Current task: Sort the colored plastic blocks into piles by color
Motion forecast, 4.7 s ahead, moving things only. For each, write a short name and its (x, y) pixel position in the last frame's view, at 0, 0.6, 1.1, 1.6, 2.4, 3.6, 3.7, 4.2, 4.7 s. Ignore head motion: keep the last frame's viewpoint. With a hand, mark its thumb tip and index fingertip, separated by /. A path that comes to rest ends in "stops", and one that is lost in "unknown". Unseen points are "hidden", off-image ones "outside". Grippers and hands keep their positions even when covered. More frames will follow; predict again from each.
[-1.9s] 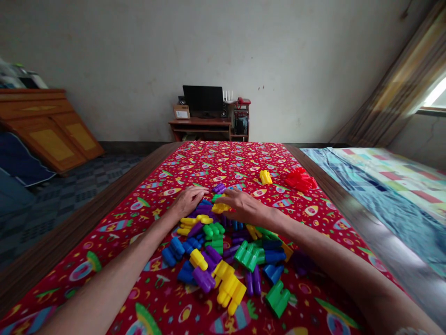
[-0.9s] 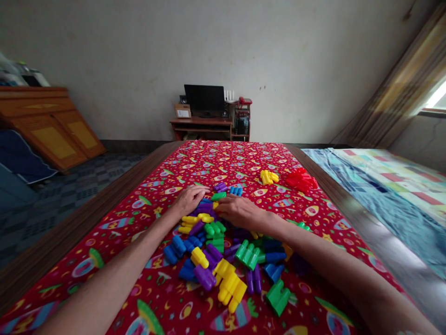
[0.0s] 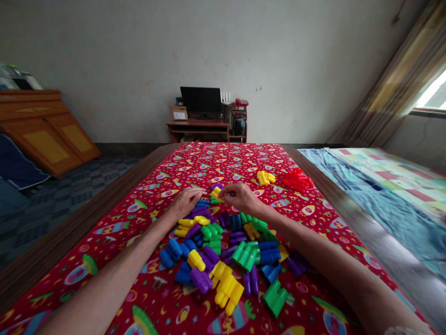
yellow block: (217, 194) (258, 180) (259, 180) (259, 180) (259, 180) hidden hidden hidden hidden
yellow block: (202, 221) (202, 221) (203, 219) (259, 178) (250, 189) stops
yellow block: (184, 227) (184, 227) (184, 227) (184, 227) hidden (273, 176) (273, 176) (273, 176) hidden
yellow block: (250, 232) (250, 232) (250, 232) (250, 232) (250, 232) (250, 232) (250, 232) (249, 231) (254, 177)
right hand: (226, 197)/(219, 197) (255, 178)/(256, 185) (206, 225)/(201, 221) (264, 179)/(262, 182) unknown

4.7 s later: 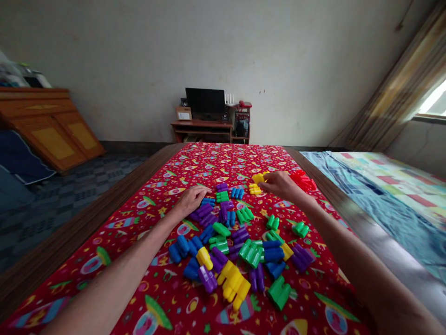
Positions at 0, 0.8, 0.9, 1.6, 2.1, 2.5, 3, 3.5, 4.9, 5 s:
yellow block: (255, 189) (255, 189) (253, 186) (259, 181) (258, 176) (257, 178) (257, 178) (257, 178) hidden hidden
yellow block: (286, 251) (286, 251) (286, 251) (286, 251) (286, 251) (286, 251) (260, 227) hidden (259, 174) (261, 174)
green block: (301, 229) (301, 229) (301, 229) (301, 229) (301, 229) (301, 229) (275, 217) (256, 208) (249, 198) (249, 198)
purple block: (302, 257) (302, 257) (302, 257) (302, 257) (302, 257) (302, 257) (274, 237) (252, 222) (248, 223) (248, 223)
blue block: (276, 268) (276, 268) (276, 268) (276, 268) (276, 268) (276, 268) (266, 264) (269, 258) stops
left hand: (207, 191)/(211, 195) (207, 191)/(211, 195) (207, 191)/(211, 195) (207, 191)/(211, 196) (206, 191)/(211, 196) (206, 192)/(211, 197) (207, 192)/(211, 196) (207, 192)/(211, 195) (219, 193)/(220, 194) (218, 195)/(220, 194)
right hand: (260, 186)/(264, 192) (255, 192)/(250, 189) (255, 193)/(248, 192) (256, 186)/(261, 171) (256, 179)/(258, 169) (293, 242)/(282, 229) (267, 251)/(258, 217) (248, 217)/(239, 207) (261, 177)/(257, 172) (268, 175)/(264, 172)

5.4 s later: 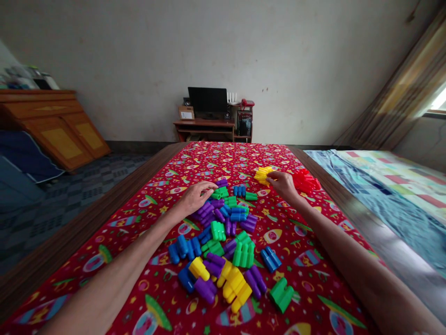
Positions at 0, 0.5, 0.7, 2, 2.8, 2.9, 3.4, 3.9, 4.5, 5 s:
yellow block: (199, 269) (199, 269) (199, 269) (239, 177) (271, 175) (270, 177) (270, 177) hidden hidden hidden
purple block: (205, 289) (205, 289) (205, 289) hidden (220, 196) (221, 195) (220, 199) stops
yellow block: (237, 291) (237, 291) (237, 291) (237, 291) (237, 291) (237, 291) (237, 291) (236, 278) (202, 269) (262, 174)
left hand: (212, 190)/(217, 190) (201, 190)/(208, 190) (202, 191)/(207, 192) (223, 188)/(229, 187) (224, 200)/(222, 196) (223, 198)/(222, 194) (213, 191)/(216, 192) (216, 191)/(220, 193) (216, 192)/(220, 195) (205, 189)/(210, 190)
right hand: (267, 179)/(265, 177) (253, 181)/(251, 185) (205, 278)/(195, 256) (240, 182)/(238, 190) (276, 173)/(274, 175) (276, 172)/(273, 175) (231, 289)/(224, 270) (226, 271)/(231, 253) (217, 274)/(211, 264) (263, 175)/(265, 184)

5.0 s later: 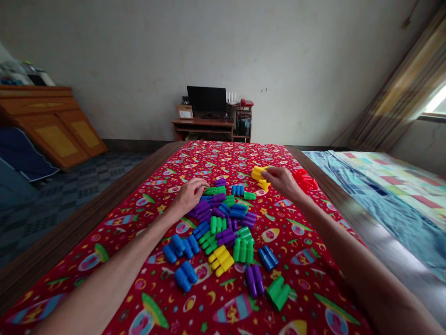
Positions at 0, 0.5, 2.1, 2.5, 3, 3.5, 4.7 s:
green block: (249, 195) (249, 195) (249, 195) (248, 198) (300, 197) hidden (312, 209)
green block: (217, 191) (217, 191) (217, 191) (217, 191) (217, 191) (217, 191) (313, 205)
right hand: (261, 175)/(263, 183) (274, 178)/(276, 182) (252, 192)/(250, 194) (252, 201)/(246, 202) (297, 201)/(296, 197) unknown

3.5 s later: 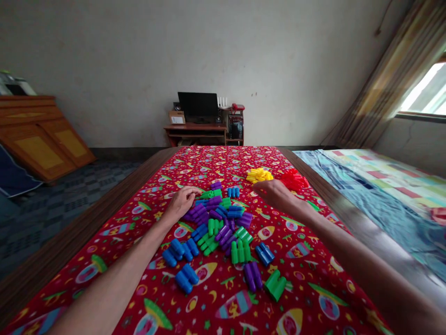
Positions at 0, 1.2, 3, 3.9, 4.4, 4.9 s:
green block: (212, 194) (304, 202) (308, 203) hidden hidden hidden
green block: hidden (206, 198) (203, 198) (254, 188) (303, 197) (303, 197)
left hand: (194, 194)/(200, 196) (194, 195)/(200, 196) (205, 199)/(208, 195) (236, 203)/(238, 190) (240, 223)/(248, 212) (236, 225)/(247, 215)

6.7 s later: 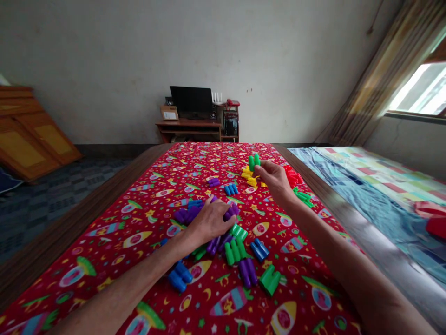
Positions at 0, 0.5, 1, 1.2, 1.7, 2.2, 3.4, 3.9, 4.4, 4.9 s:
green block: (254, 163) (302, 198) (304, 201) hidden hidden hidden hidden hidden hidden hidden
green block: (239, 234) (239, 234) (239, 234) (236, 231) (285, 195) (300, 198) hidden hidden hidden hidden
green block: (208, 227) (208, 227) (208, 227) (205, 231) (202, 226) (249, 224) (243, 217) (304, 195) (308, 202) (308, 202)
purple block: hidden hidden hidden hidden (276, 187) (234, 217) (219, 217) (195, 211) stops
green block: (202, 248) (202, 248) (202, 248) (202, 248) (202, 248) (202, 248) (202, 248) (202, 248) (206, 245) (227, 225)
left hand: (235, 216)/(230, 219) (231, 212)/(231, 203) (212, 206)/(212, 210) (206, 242)/(209, 225) (204, 230)/(208, 215) (242, 222)/(240, 212) (228, 217)/(230, 214) (202, 214)/(203, 212) (200, 252)/(211, 234) (229, 233)/(230, 212)
right hand: (254, 165)/(251, 170) (312, 205)/(309, 206) (245, 229)/(239, 224) (240, 237)/(225, 227) (283, 191)/(283, 194) (250, 220)/(244, 218) (251, 219)/(244, 219) (308, 190)/(305, 193) (309, 182)/(306, 185) (243, 238)/(229, 229)

